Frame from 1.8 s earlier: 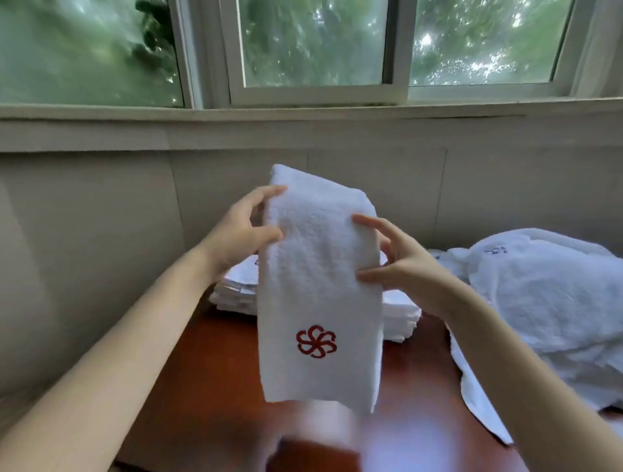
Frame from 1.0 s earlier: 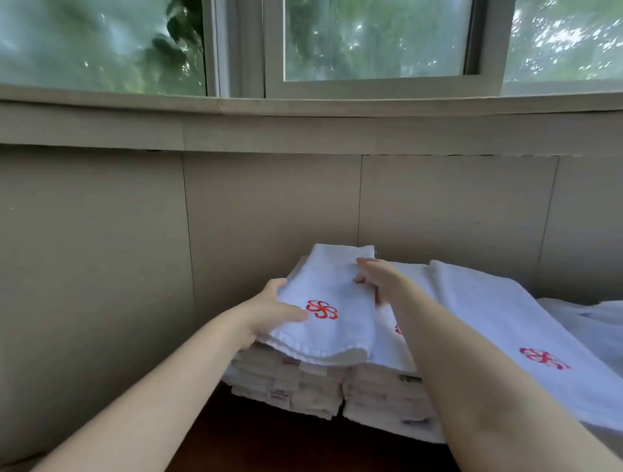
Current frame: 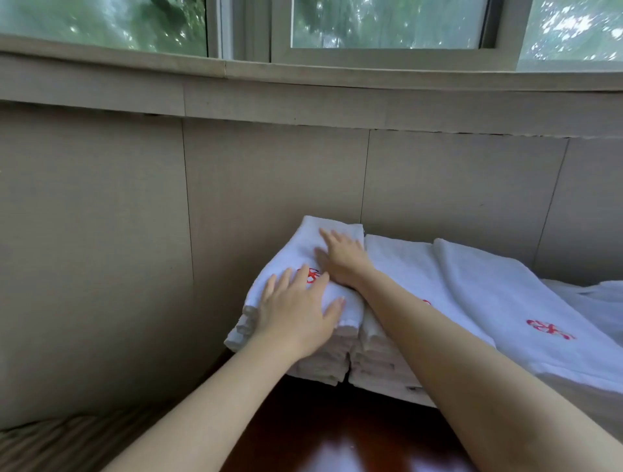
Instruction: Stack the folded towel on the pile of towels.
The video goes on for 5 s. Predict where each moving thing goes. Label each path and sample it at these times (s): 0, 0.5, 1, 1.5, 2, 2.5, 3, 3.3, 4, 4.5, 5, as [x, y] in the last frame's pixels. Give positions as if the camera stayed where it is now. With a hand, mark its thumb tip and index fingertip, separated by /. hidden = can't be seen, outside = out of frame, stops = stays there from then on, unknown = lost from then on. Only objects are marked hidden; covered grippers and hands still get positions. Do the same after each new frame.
left hand: [336, 293]/[325, 264] [341, 313]/[339, 298] outside outside outside unknown
right hand: [322, 249]/[326, 238] [365, 282]/[359, 276] outside outside unknown

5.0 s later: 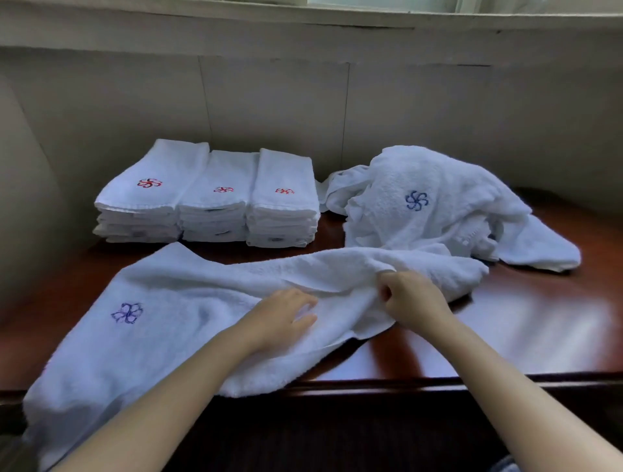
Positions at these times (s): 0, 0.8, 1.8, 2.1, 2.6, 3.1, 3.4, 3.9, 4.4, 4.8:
white towel with purple flower logo: [255, 311] [261, 317] [274, 321] [278, 327] [270, 345] [277, 349] [270, 350] [240, 343] [232, 337] [254, 338]
left hand: [314, 310]/[317, 295] [310, 294]/[286, 257] [305, 304]/[295, 270] [307, 305]/[299, 273] [307, 329]/[307, 297] [239, 305]/[225, 271] [143, 291]/[142, 301] [95, 321]/[111, 316] [21, 312]/[25, 281] [134, 312]/[127, 294]
right hand: [394, 293]/[387, 295] [403, 349]/[446, 362] [527, 290]/[532, 301] [525, 302]/[541, 334] [439, 393]/[388, 312] [356, 306]/[353, 298] [248, 318]/[248, 313] [173, 282]/[175, 274] [193, 263]/[184, 235] [172, 292]/[162, 285]

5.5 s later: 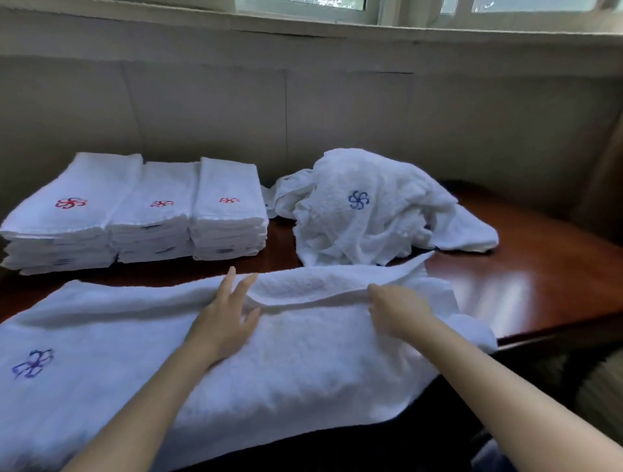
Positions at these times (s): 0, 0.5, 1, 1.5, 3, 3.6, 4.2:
white towel with purple flower logo: [248, 355] [254, 351] [262, 354] [261, 354] [237, 346] [230, 348] [237, 353]
left hand: [256, 307]/[254, 271] [268, 303]/[258, 276] [270, 302]/[273, 285] [191, 305]/[197, 298] outside/[9, 358] [11, 373]/outside [279, 321]/[293, 297]
right hand: [376, 301]/[373, 295] [446, 322]/[463, 328] [475, 297]/[484, 291] [358, 280]/[351, 278] [348, 281]/[338, 284] [347, 303]/[341, 302] [400, 262]/[399, 257]

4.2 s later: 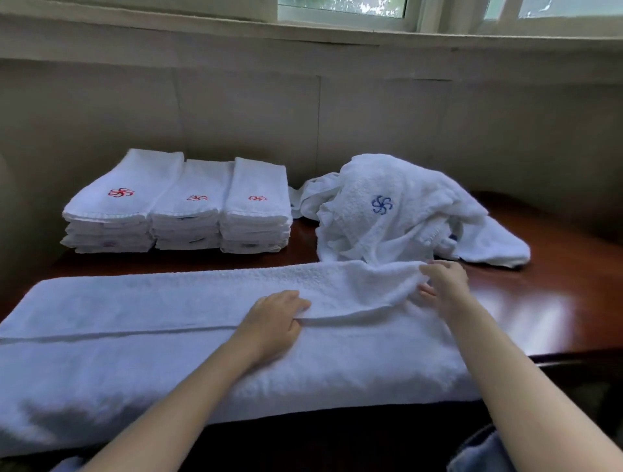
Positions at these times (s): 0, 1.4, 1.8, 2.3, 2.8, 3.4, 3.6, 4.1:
white towel with purple flower logo: [253, 341] [290, 331] [289, 332] [282, 335] [257, 341] [234, 337] [231, 339] [232, 343]
left hand: [295, 314]/[309, 293] [358, 305]/[344, 273] [359, 305]/[347, 279] [362, 322]/[348, 283] [208, 293]/[201, 278] [20, 322]/outside [13, 324]/outside [155, 291]/[154, 272]
right hand: [419, 269]/[419, 264] [451, 305]/[448, 300] [459, 294]/[461, 289] [391, 280]/[400, 267] [279, 289]/[285, 257] [217, 331]/[218, 315] [216, 311]/[222, 317] [242, 290]/[243, 268]

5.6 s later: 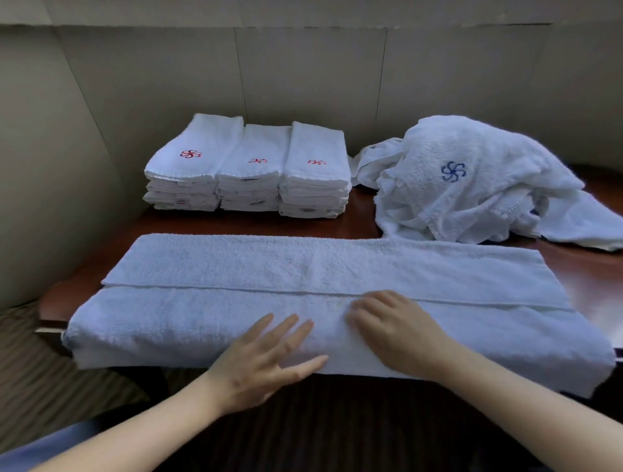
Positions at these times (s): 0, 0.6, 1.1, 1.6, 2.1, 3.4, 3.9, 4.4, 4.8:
white towel with purple flower logo: [331, 302] [329, 277] [314, 265] [309, 264] [331, 281] [314, 269] [339, 278] [337, 276] [348, 282]
left hand: [281, 368]/[318, 348] [142, 280]/[156, 276] [156, 229]/[154, 242] [186, 230]/[188, 227] [250, 248]/[256, 242] [363, 263]/[349, 242] [365, 266]/[361, 247] [356, 258]/[348, 241] [332, 258]/[332, 242]
right hand: [364, 329]/[353, 316] [397, 288]/[375, 268] [379, 234]/[399, 249] [370, 232]/[395, 245] [384, 263]/[400, 274] [491, 270]/[487, 271] [569, 329]/[580, 330] [574, 315]/[582, 301] [410, 275]/[418, 267]

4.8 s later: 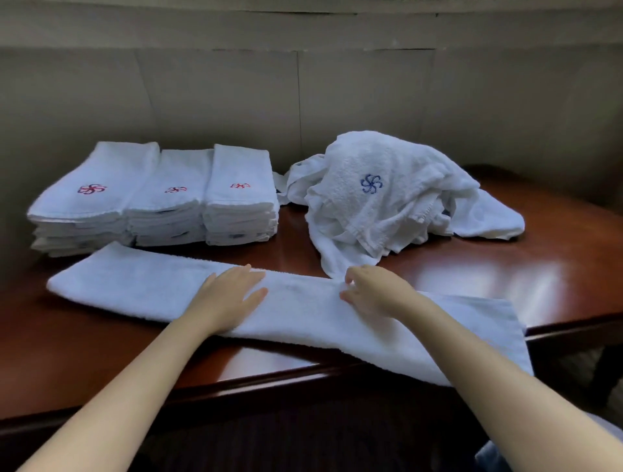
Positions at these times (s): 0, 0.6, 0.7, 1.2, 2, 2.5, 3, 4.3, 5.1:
white towel with purple flower logo: [282, 308] [286, 308] [287, 307] [275, 309] [323, 302] [234, 315] [229, 303] [242, 288] [271, 291]
left hand: [263, 286]/[262, 268] [77, 283]/[46, 293] [95, 279]/[82, 284] [258, 281]/[277, 262] [229, 282]/[232, 276] [147, 289]/[131, 290] [197, 305]/[197, 300] [146, 279]/[135, 290] [159, 276]/[157, 287]
right hand: [342, 291]/[349, 281] [248, 319]/[248, 287] [247, 319]/[247, 286] [344, 208]/[310, 241] [368, 255]/[362, 257] [298, 282]/[295, 279] [304, 256]/[302, 254] [307, 284]/[307, 280] [350, 285]/[341, 277]

